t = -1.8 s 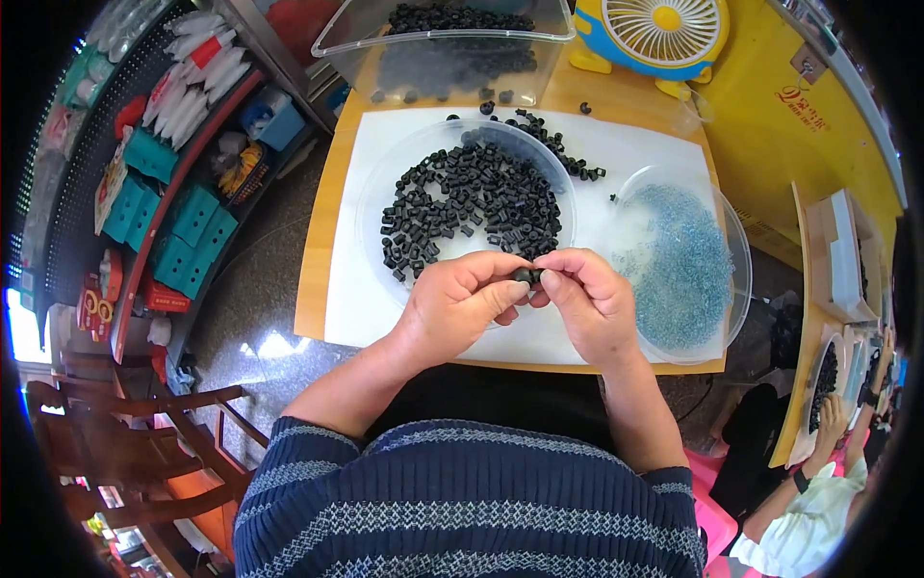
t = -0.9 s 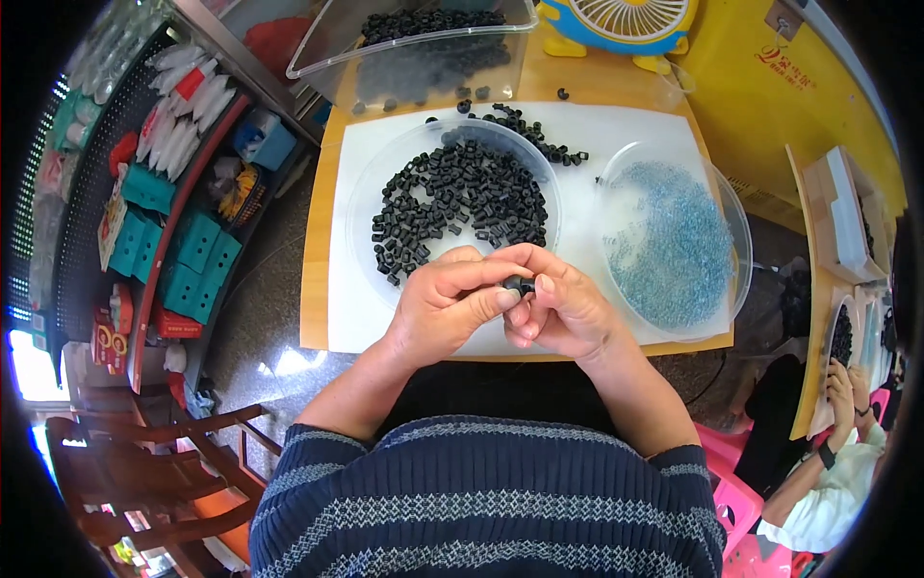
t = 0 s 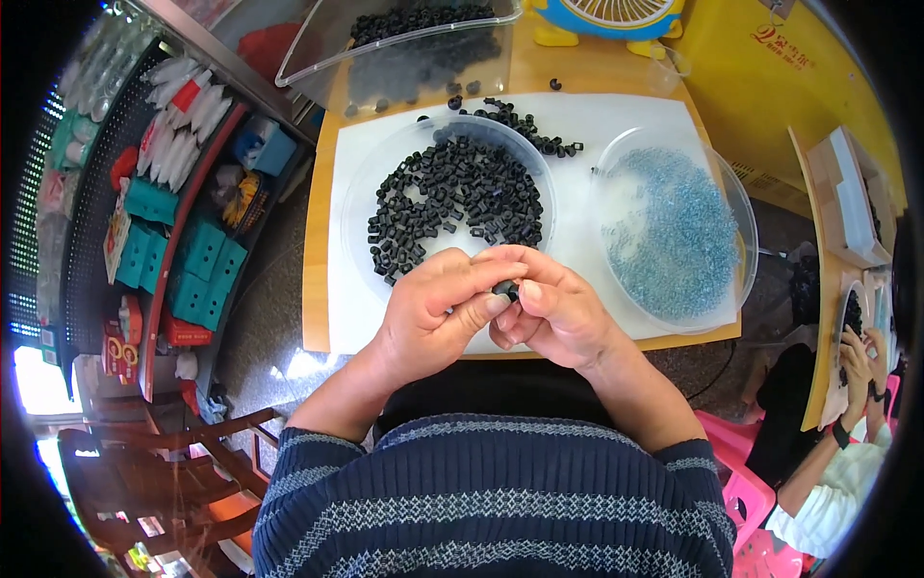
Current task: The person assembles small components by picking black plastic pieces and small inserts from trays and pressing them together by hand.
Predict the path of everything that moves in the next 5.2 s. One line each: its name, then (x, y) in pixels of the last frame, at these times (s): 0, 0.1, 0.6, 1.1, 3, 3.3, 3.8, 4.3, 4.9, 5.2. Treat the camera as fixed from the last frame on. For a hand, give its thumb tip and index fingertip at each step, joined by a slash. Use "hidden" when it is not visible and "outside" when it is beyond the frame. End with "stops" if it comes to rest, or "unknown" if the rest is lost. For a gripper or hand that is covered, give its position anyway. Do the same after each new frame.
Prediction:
black plastic ring cap: (505, 290) (508, 293) (503, 290) (485, 305) (509, 298) (508, 289) (510, 303) (515, 300) (510, 328) (511, 325)
left hand: (506, 301)/(520, 269) (506, 299)/(522, 262) (519, 353)/(514, 248) (531, 324)/(501, 272) (505, 297)/(513, 302) (503, 294)/(507, 295) (503, 296)/(513, 297) (504, 292)/(522, 288) (541, 391)/(539, 274) (550, 365)/(534, 286)
right hand: (534, 276)/(489, 262) (537, 276)/(491, 266) (500, 306)/(492, 278) (487, 314)/(480, 285) (505, 303)/(511, 274) (510, 317)/(499, 260) (499, 316)/(503, 264) (497, 311)/(503, 264) (490, 344)/(504, 316) (488, 344)/(502, 319)

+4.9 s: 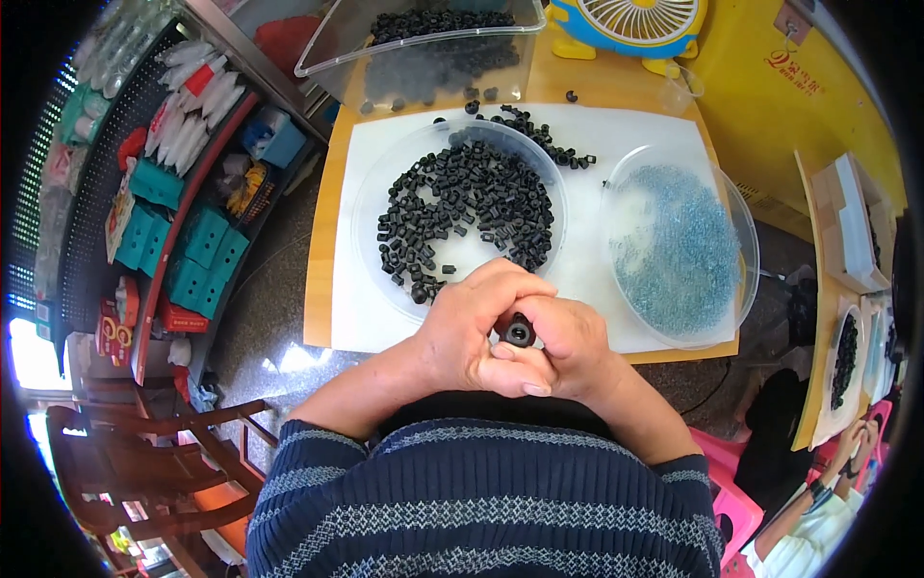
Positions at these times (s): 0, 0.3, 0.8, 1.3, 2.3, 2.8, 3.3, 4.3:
black plastic ring cap: (518, 332) (520, 328) (524, 303) (520, 304) (520, 295) hidden hidden hidden
left hand: (545, 396)/(549, 280) (557, 370)/(544, 292) (510, 288)/(523, 289) (519, 303)/(519, 297) (522, 307)/(516, 279) (454, 200)/(446, 191) (464, 245)/(468, 237) (445, 291)/(447, 285)
right hand: (497, 346)/(512, 320) (496, 347)/(511, 322) (514, 312)/(525, 258) (514, 310)/(516, 265) (512, 309)/(535, 292) (648, 260)/(654, 253) (646, 247)/(643, 237) (655, 227)/(644, 214)

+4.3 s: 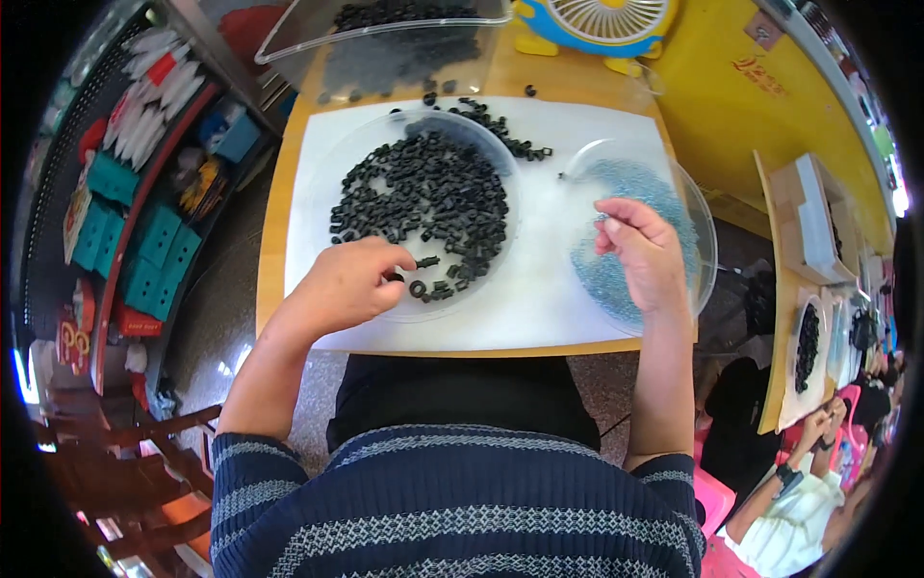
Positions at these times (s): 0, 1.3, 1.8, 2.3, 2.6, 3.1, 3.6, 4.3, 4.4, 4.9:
black plastic ring cap: (394, 277) (430, 245) (448, 258) (452, 262) (448, 267) (378, 235) (385, 241) (456, 265) (462, 264) (471, 272)
small black plastic insert: hidden hidden hidden hidden hidden hidden (441, 249) (463, 250) (468, 250) (484, 263)
left hand: (402, 283)/(403, 277) (423, 236)/(432, 223) (441, 250)/(446, 237) (449, 263)/(457, 242) (444, 265)/(449, 246) (376, 237)/(375, 221) (384, 242)/(386, 229) (464, 272)/(459, 235) (469, 273)/(464, 235) (474, 278)/(470, 241)
right hand: (616, 217)/(605, 205) (622, 215)/(618, 199) (493, 260)/(494, 245) (468, 264)/(471, 249) (507, 237)/(508, 228) (453, 272)/(449, 266) (455, 249)/(450, 239) (476, 251)/(476, 244) (481, 254)/(481, 247) (501, 260)/(494, 253)

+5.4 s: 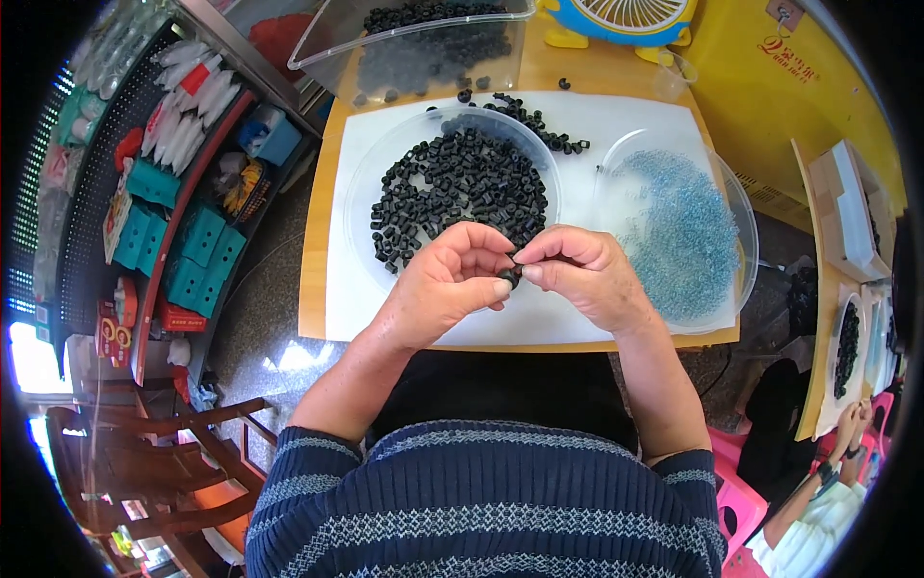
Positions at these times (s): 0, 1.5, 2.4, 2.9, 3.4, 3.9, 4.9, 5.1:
black plastic ring cap: (510, 276) (523, 290) (527, 288) (530, 280) (530, 276) (528, 278) (516, 302) (519, 293)
left hand: (509, 280)/(512, 244) (525, 271)/(531, 271) (525, 292)/(539, 282) (522, 280)/(537, 271) unknown
right hand: (534, 268)/(527, 261) (520, 295)/(533, 260) (525, 292)/(529, 257) (531, 285)/(533, 242) (530, 281)/(532, 236) (534, 280)/(531, 246) (519, 303)/(511, 259) (513, 300)/(513, 250)

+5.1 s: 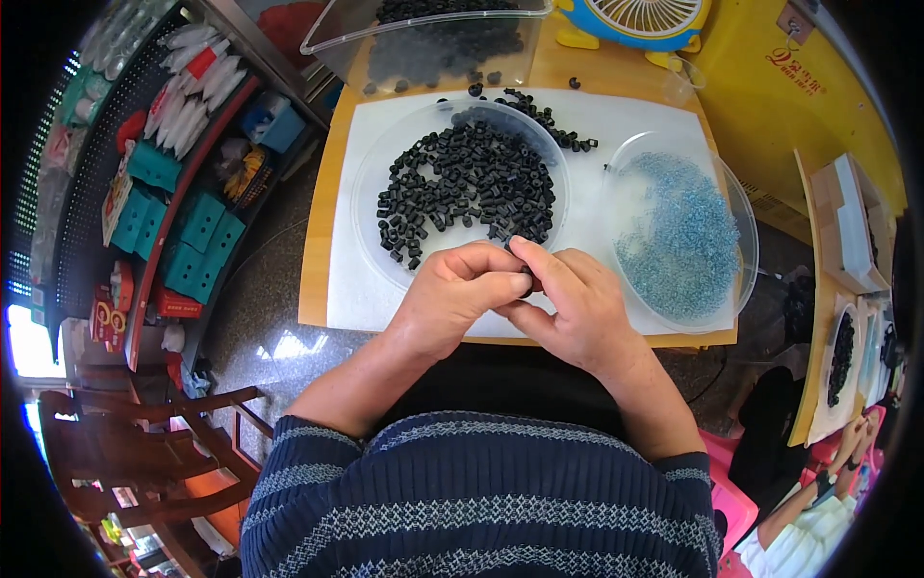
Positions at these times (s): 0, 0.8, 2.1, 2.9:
black plastic ring cap: (527, 285) (519, 315) hidden hidden
black plastic ring cap: hidden (462, 271) (461, 268) (450, 240)
left hand: (526, 274)/(532, 274) (557, 357)/(536, 287) (468, 276)/(466, 260) (463, 254)/(466, 233)
right hand: (520, 292)/(523, 241) (501, 328)/(526, 311) (679, 227)/(679, 212) (650, 218)/(650, 215)

